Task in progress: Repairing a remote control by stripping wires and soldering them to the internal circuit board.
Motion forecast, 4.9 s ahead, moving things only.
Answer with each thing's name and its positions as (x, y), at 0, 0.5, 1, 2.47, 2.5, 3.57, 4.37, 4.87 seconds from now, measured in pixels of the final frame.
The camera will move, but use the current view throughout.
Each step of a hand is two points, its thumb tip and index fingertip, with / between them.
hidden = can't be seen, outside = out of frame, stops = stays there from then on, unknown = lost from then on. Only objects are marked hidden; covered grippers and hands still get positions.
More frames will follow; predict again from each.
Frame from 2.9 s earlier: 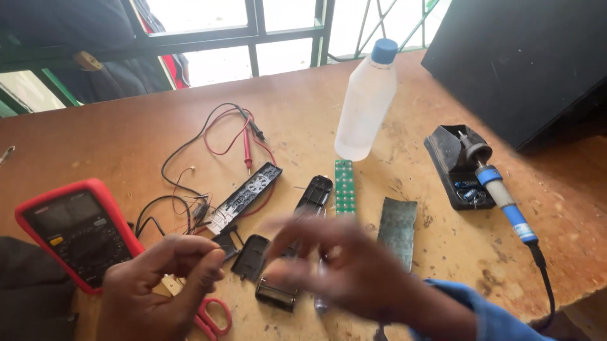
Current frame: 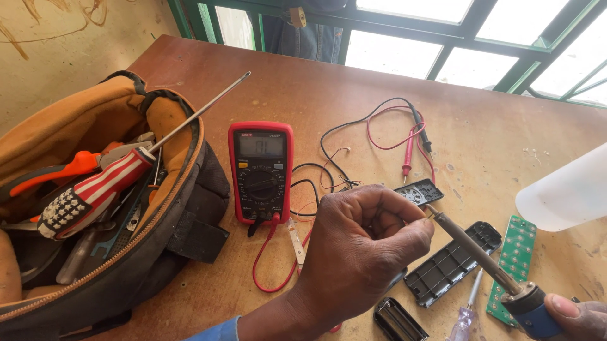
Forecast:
blue-handled soldering iron: hidden hidden (571, 265) outside outside (569, 278) hidden hidden
short thin black wire: (429, 217) (429, 217) hidden (482, 315) (481, 312) hidden (439, 220) (440, 220)
left hand: (431, 227)/(423, 233) (432, 226)/(425, 233) (486, 291)/(474, 287) (496, 289)/(477, 288) (492, 285)/(473, 283) (468, 269)/(461, 273) (433, 224)/(428, 228) (434, 223)/(431, 227)

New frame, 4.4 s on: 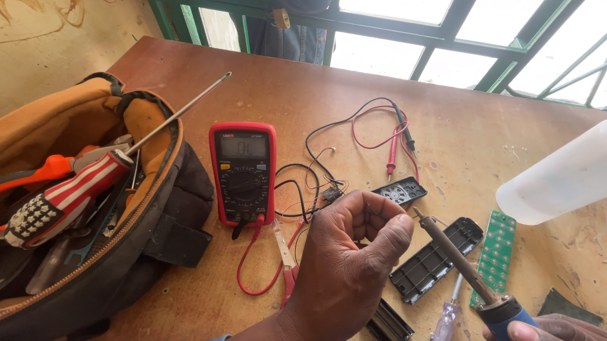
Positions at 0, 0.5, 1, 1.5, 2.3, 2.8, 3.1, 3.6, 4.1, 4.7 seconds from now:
blue-handled soldering iron: hidden hidden (567, 285) (502, 269) outside (533, 241) (536, 241) (536, 225) (551, 218) (553, 236)
short thin black wire: (414, 218) (415, 218) (439, 256) (464, 294) (469, 299) (472, 302) (476, 307) (483, 299) (474, 278) (470, 294)
left hand: (408, 222)/(404, 226) (409, 221)/(407, 226) (430, 241)/(423, 248) (461, 298)/(455, 302) (483, 318)/(473, 313) (482, 309)/(472, 308) (484, 315)/(478, 309) (474, 295)/(451, 301) (451, 261)/(423, 270) (453, 288)/(445, 285)

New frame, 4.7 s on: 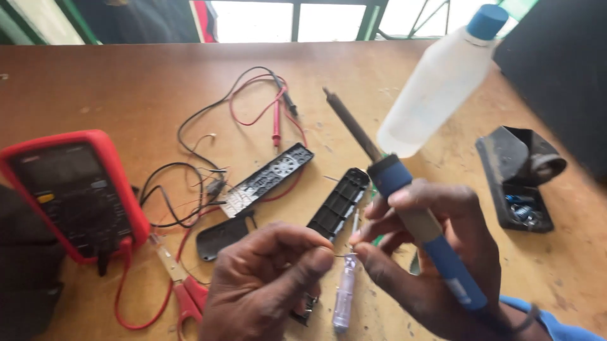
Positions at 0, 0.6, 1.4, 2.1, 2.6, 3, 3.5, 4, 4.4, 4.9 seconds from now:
blue-handled soldering iron: (392, 177) (568, 193) (495, 189) (397, 183) (405, 208) (434, 211) (415, 198) (378, 203) (364, 202) (385, 180)
short thin black wire: (341, 255) hidden hidden (337, 299) (334, 299) (328, 301) (320, 304) (360, 297) (356, 323) hidden
tangled silver solder wire: hidden hidden hidden (352, 289) (359, 315) (362, 294) outside (363, 298) outside (383, 331)
left hand: (330, 253)/(327, 251) (350, 279)/(346, 266) outside (350, 281)/(346, 277) (346, 277)/(343, 269) (351, 289)/(352, 278) (362, 316)/(369, 306) (365, 313)/(359, 309) (354, 295)/(349, 292) (332, 264)/(316, 268)
right hand: (360, 253)/(402, 205) (514, 234)/(566, 206) unknown

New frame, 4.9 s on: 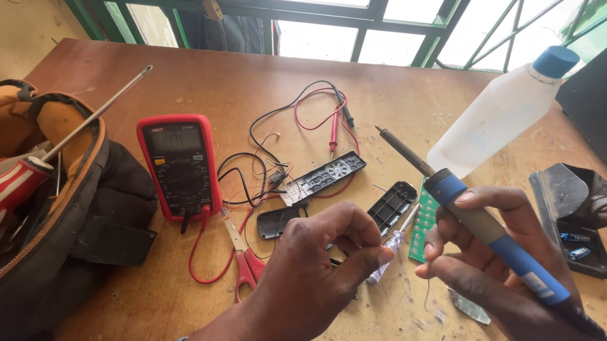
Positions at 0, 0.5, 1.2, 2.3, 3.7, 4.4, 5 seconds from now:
blue-handled soldering iron: (446, 189) (441, 193) (437, 199) (477, 203) (515, 218) (502, 271) (481, 233)
tangled silver solder wire: (432, 317) (390, 332) (393, 333) (393, 333) hidden hidden (380, 304)
left hand: (390, 252)/(376, 253) (382, 254)/(388, 253) (400, 259)/(396, 239) (354, 245)/(380, 194) (398, 267)/(384, 182) (420, 271)/(404, 220) (409, 288)/(414, 237)
right hand: (433, 267)/(458, 207) (412, 281)/(445, 214) (410, 265)/(442, 225) (406, 277)/(472, 228) (440, 264)/(514, 240) (490, 312)/(478, 299) (418, 284)/(486, 261)

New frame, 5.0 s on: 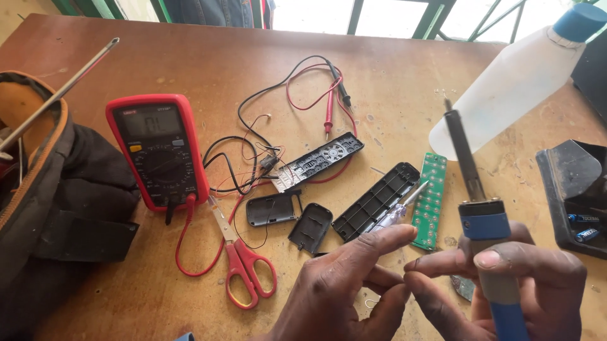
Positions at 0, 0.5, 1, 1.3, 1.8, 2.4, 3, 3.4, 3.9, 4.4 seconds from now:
blue-handled soldering iron: (485, 224) (486, 203) (479, 198) (498, 193) (599, 144) (513, 150) (486, 182) (472, 189) (466, 187) (465, 190)
short thin black wire: hidden (412, 280) (408, 277) (413, 260) (410, 276) (410, 274) (409, 254) (409, 242) (412, 243) (406, 240)
tangled silver solder wire: (372, 303) (369, 298) (367, 299) (366, 296) (363, 297) (361, 299) (380, 261) (367, 285) (367, 282) (366, 280)
left hand: (404, 283)/(410, 228) (400, 286)/(413, 239) (397, 285)/(410, 240) (395, 279)/(408, 234) (397, 297)/(415, 248) (400, 298)/(416, 248) (391, 277)/(405, 228) (393, 271)/(402, 226) (401, 270)/(405, 232) (400, 267)/(402, 229)
right hand: (414, 279)/(490, 255) (429, 275)/(502, 230) (425, 275)/(493, 222) (469, 246)/(511, 213) outside/(587, 216) (547, 207)/(525, 166) (401, 266)/(481, 209) (402, 261)/(480, 218) (400, 260)/(475, 216) (401, 268)/(473, 220)

